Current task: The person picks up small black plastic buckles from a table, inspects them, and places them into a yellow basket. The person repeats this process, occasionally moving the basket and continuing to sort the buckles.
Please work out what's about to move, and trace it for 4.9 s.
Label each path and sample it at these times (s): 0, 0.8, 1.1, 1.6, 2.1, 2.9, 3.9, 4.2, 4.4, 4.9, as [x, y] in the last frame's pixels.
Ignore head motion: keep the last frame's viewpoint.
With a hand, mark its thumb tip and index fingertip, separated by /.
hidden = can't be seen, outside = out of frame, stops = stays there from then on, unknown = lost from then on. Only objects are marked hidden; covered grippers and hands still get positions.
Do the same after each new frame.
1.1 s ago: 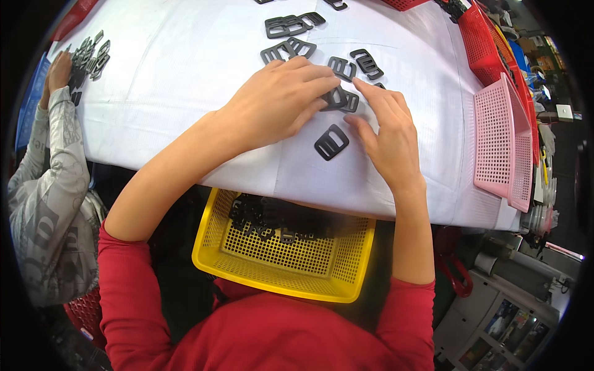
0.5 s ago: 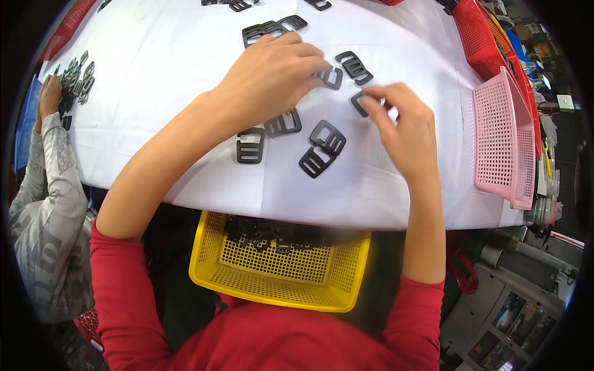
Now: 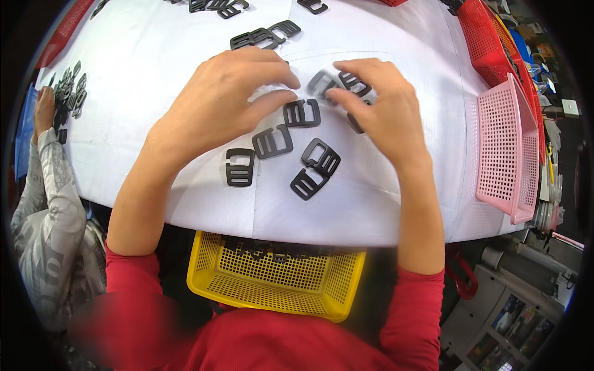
black plastic buckle: [308, 183] [308, 183] [308, 183] [308, 183] [278, 183] hidden hidden hidden hidden hidden
black plastic buckle: [324, 85] [328, 89] [328, 89] [320, 114] hidden hidden hidden hidden hidden hidden
black plastic buckle: [355, 82] [355, 82] [355, 82] [326, 102] hidden hidden hidden hidden hidden hidden
black plastic buckle: [356, 122] [367, 119] [360, 144] [359, 167] hidden hidden hidden hidden hidden hidden
black plastic buckle: [242, 80] [242, 80] [242, 80] [242, 80] [242, 80] [242, 80] [272, 159] [269, 160] [274, 165] hidden
black plastic buckle: [272, 67] [272, 67] [272, 67] [272, 67] [272, 67] [272, 67] [272, 67] [316, 210] [340, 209] [352, 211]
black plastic buckle: hidden hidden hidden hidden hidden hidden [310, 160] [310, 160] [310, 160] [302, 178]
left hand: [282, 94]/[288, 81] [237, 56]/[245, 40] [218, 45]/[222, 35] [211, 30]/[212, 30] [217, 30]/[218, 30] outside [267, 145]/[281, 123] [259, 175]/[263, 148] [277, 164]/[281, 139] [294, 172]/[303, 153]
right hand: [337, 89]/[344, 68] [371, 127]/[371, 106] [358, 87]/[363, 57] [319, 153]/[317, 94] [270, 206]/[251, 144] [301, 253]/[293, 244] [325, 191]/[331, 167] [312, 216]/[320, 194] [346, 206]/[349, 191] [331, 142]/[332, 115]

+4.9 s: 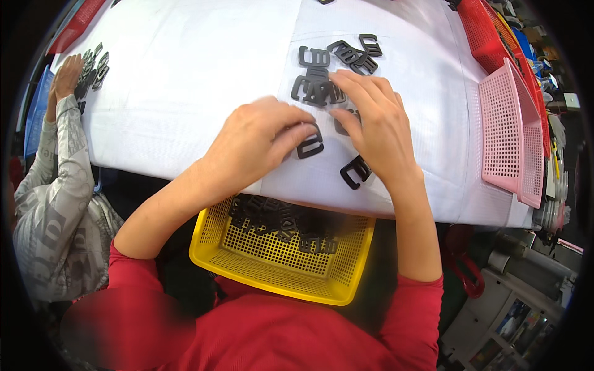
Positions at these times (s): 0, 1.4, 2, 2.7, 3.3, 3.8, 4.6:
black plastic buckle: [356, 172] [356, 172] [356, 172] [356, 172] [356, 172] [356, 172] [313, 177]
black plastic buckle: [309, 140] [310, 134] [310, 134] [310, 134] [310, 134] [310, 134] [276, 163]
black plastic buckle: [346, 122] [346, 122] [346, 122] [346, 122] [346, 122] [346, 122] [299, 151]
black plastic buckle: hidden [369, 141] [369, 141] [369, 141] [369, 141] [369, 141] [318, 151]
black plastic buckle: [367, 96] [367, 96] [367, 96] [375, 101] [387, 92] stops
black plastic buckle: [385, 117] [385, 117] [385, 117] [385, 117] [385, 117] [399, 146] hidden
black plastic buckle: [343, 52] [348, 52] [331, 65] stops
black plastic buckle: [363, 64] hidden [363, 71] [357, 77] [351, 85] stops
black plastic buckle: [369, 45] [369, 45] [369, 46] [402, 64] stops
left hand: [302, 138]/[310, 120] [280, 27]/[280, 24] [308, 28]/[313, 23] [351, 110]/[369, 88] [273, 89]/[295, 64] [259, 141]/[277, 121] [227, 120]/[238, 112]
right hand: [336, 113]/[337, 88] [346, 78]/[344, 63] [369, 53]/[372, 46] [379, 116]/[382, 96] [397, 122]/[398, 106] [407, 148]/[408, 135] [278, 186]/[288, 149]

